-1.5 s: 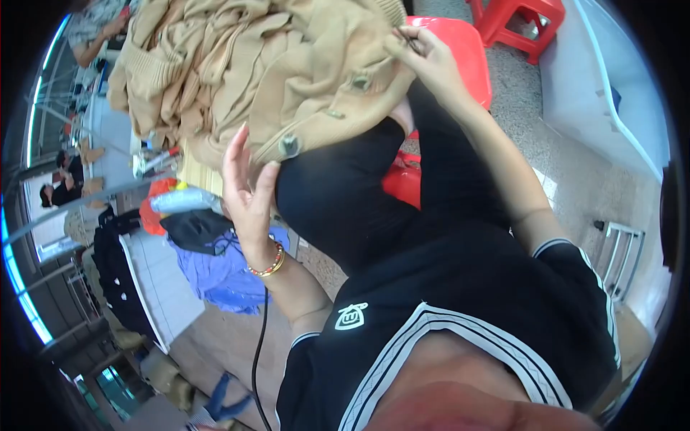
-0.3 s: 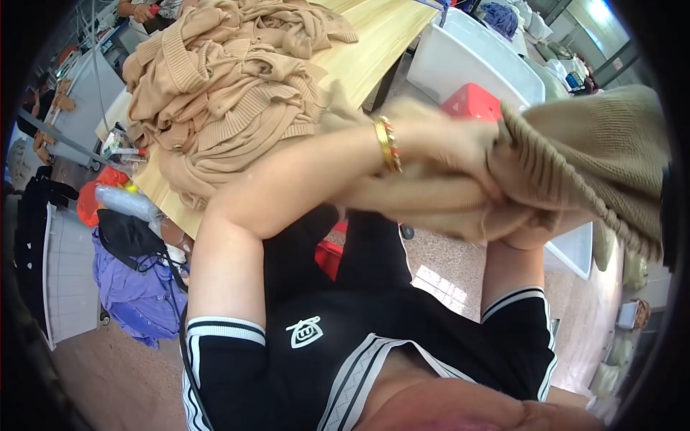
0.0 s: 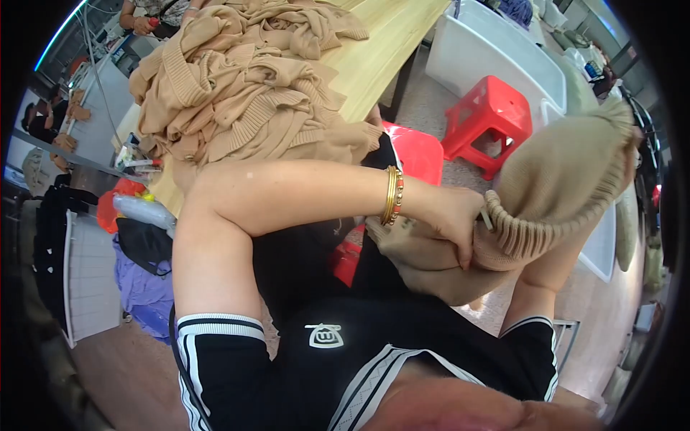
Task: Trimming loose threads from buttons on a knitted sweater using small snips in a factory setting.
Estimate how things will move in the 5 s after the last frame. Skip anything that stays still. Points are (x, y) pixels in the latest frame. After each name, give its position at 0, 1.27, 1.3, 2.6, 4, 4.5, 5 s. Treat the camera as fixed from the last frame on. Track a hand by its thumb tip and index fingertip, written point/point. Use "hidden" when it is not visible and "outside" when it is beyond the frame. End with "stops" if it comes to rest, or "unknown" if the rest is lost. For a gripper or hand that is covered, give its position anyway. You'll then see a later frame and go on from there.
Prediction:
small metal thread snips: hidden (471, 221) (470, 222) (453, 224) (387, 171) (365, 143) (351, 112)
tan knitted buttoned sweater: hidden (289, 31) (290, 31) (307, 56) (282, 125) (232, 74) (220, 139)
left hand: (459, 270)/(481, 240) (327, 60)/(317, 34) (328, 59)/(319, 32) (326, 56)/(319, 55) (341, 95)/(349, 84) outside (107, 190)/(121, 179)
right hand: (632, 141)/(601, 111) (464, 218)/(456, 220) (464, 219)/(456, 221) (445, 222)/(440, 225) (374, 173)/(378, 155) (353, 147)/(359, 123) (341, 118)/(339, 112)

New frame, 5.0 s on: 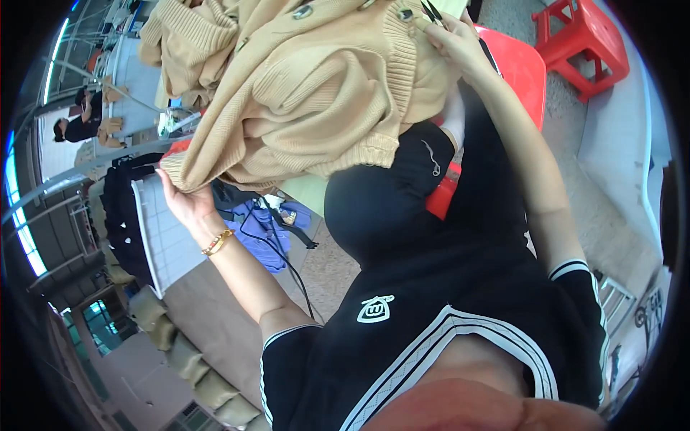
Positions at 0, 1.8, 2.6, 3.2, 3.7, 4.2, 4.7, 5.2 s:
small metal thread snips: (434, 16) (526, 109) (370, 60) (572, 55) (635, 97) (606, 170) (557, 137) (474, 128)
tan knitted buttoned sweater: (275, 65) (260, 36) hidden hidden hidden hidden hidden hidden
tan knitted buttoned sweater: hidden outside (195, 113) (364, 109) (363, 170) (436, 184) (424, 183) (406, 204)
left hand: (155, 173)/(168, 153) (125, 7)/(115, 11) (159, 215)/(141, 133) (247, 137)/(248, 98) (204, 260)/(218, 217) (467, 21)/(466, 22) (445, 76)/(465, 66) (431, 113)/(445, 91)
right hand: (424, 25)/(418, 17) (515, 110)/(513, 104) (357, 55)/(332, 73) (538, 58)/(503, 29) (609, 75)/(598, 39) (579, 172)/(564, 129) (540, 143)/(534, 115) (451, 126)/(455, 97)

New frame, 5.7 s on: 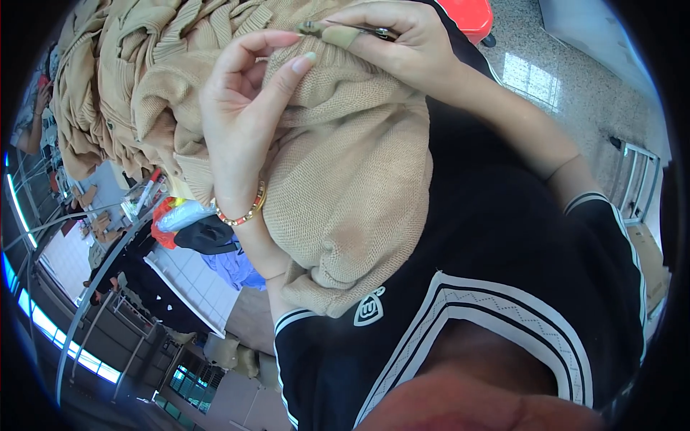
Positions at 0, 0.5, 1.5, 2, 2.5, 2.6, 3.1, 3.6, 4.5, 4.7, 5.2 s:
small metal thread snips: (369, 30) (349, 24) (354, 11) (339, 29) (332, 30) (331, 32) (331, 32) (329, 32) outside outside (308, 67)
tan knitted buttoned sweater: (340, 172) (340, 167) (340, 173) (339, 171) (337, 169) (337, 169) (337, 170) (338, 169) (333, 158) (318, 163) (330, 208)
left hand: (304, 62)/(292, 36) (288, 47)/(275, 31) (282, 35)/(290, 29) (285, 31)/(291, 29) (283, 26)/(290, 26) (282, 25)/(289, 26) (286, 27)/(292, 29) (286, 29)/(292, 28) (245, 28)/(254, 27) (173, 90)/(186, 82) (260, 231)/(247, 198)
right hand: (342, 41)/(317, 28) (346, 29)/(311, 10) (346, 24)/(331, 4) (345, 42)/(331, 13) (344, 39)/(330, 8) (342, 38)/(328, 10) (342, 39)/(327, 12) (336, 38)/(323, 14) (420, 3)/outside outside (305, 85)/(284, 66)

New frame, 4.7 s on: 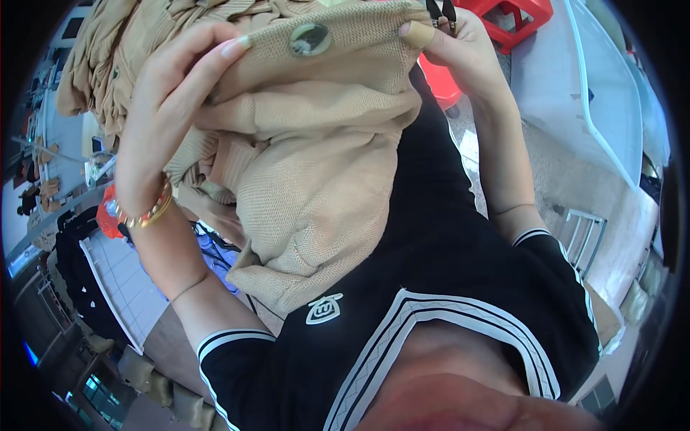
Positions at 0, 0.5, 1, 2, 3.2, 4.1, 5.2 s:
small metal thread snips: (443, 14) (328, 83) (303, 133) (295, 135) (279, 142) (272, 131) (452, 43)
tan knitted buttoned sweater: (313, 156) (307, 201) (306, 218) (300, 209) (297, 208) (278, 210) (296, 222)
left hand: (233, 48)/(237, 50) (236, 208)/(236, 173) (265, 185)/(257, 165) (241, 161)/(249, 148) (241, 159)/(241, 147) (186, 174)/(193, 153) (250, 252)/(231, 202)
right hand: (400, 30)/(387, 20) (321, 95)/(308, 76) (305, 154)/(270, 143) (313, 147)/(287, 111) (324, 135)/(296, 116) (315, 129)/(279, 114) (405, 48)/(416, 46)

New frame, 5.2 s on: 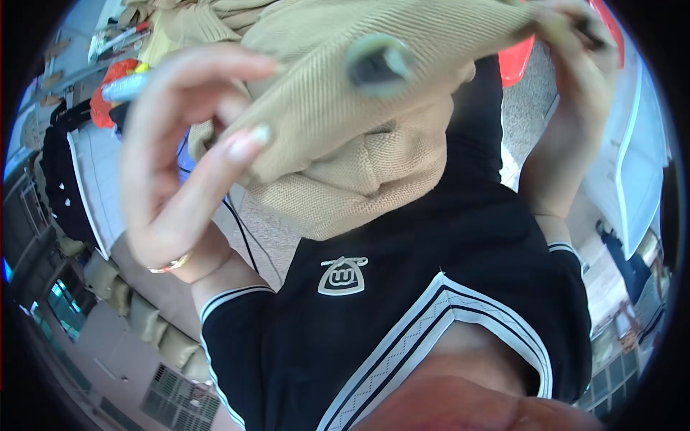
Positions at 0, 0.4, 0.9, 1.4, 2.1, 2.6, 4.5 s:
small metal thread snips: (582, 32) (424, 84) (409, 44) (434, 32) (399, 37) (391, 27) (507, 32)
tan knitted buttoned sweater: (350, 124) (367, 136) (366, 126) (373, 117) (371, 121) (379, 120) (365, 111)
left hand: (271, 146)/(267, 69) (317, 86)/(328, 46) (325, 54)/(327, 33) (332, 20)/(337, 13) (333, 20)/(336, 10) (335, 22)/(335, 18) (297, 67)/(305, 23)
right hand: (537, 7)/(544, 12) (410, 85)/(395, 29) (398, 45)/(374, 21) (421, 61)/(419, 4) (443, 70)/(433, 23) (427, 33)/(431, 5) (476, 20)/(475, 1)

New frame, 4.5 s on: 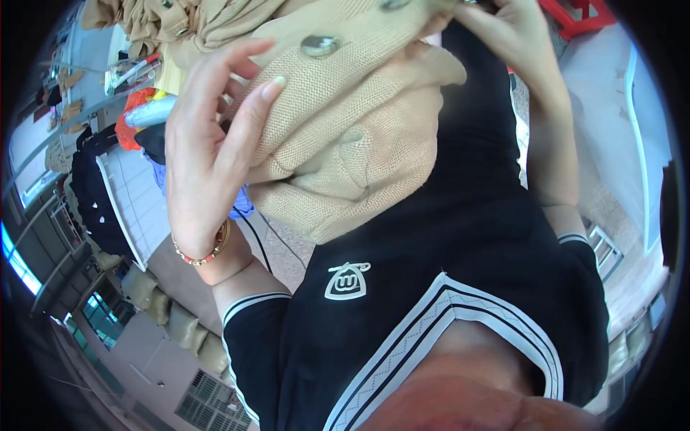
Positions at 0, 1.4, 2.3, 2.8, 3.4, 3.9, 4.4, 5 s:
small metal thread snips: (480, 4) (388, 35) (380, 12) (415, 12) (396, 27) (372, 41) (356, 39) (377, 22)
tan knitted buttoned sweater: (345, 124) (347, 135) (345, 143) (352, 133) (347, 126) (345, 129) (344, 134) (304, 151)
left hand: (272, 95)/(268, 51) (288, 51)/(292, 35) (319, 62)/(325, 28) (312, 53)/(316, 33) (306, 53)/(300, 30) (306, 60)/(306, 28) (315, 64)/(304, 28) (188, 109)/(204, 85)
right hand: outside (374, 60)/(364, 39) (364, 57)/(339, 31) (389, 38)/(364, 20) (394, 50)/outside (398, 65)/(379, 20) (385, 59)/(357, 12) (392, 53)/(370, 5)

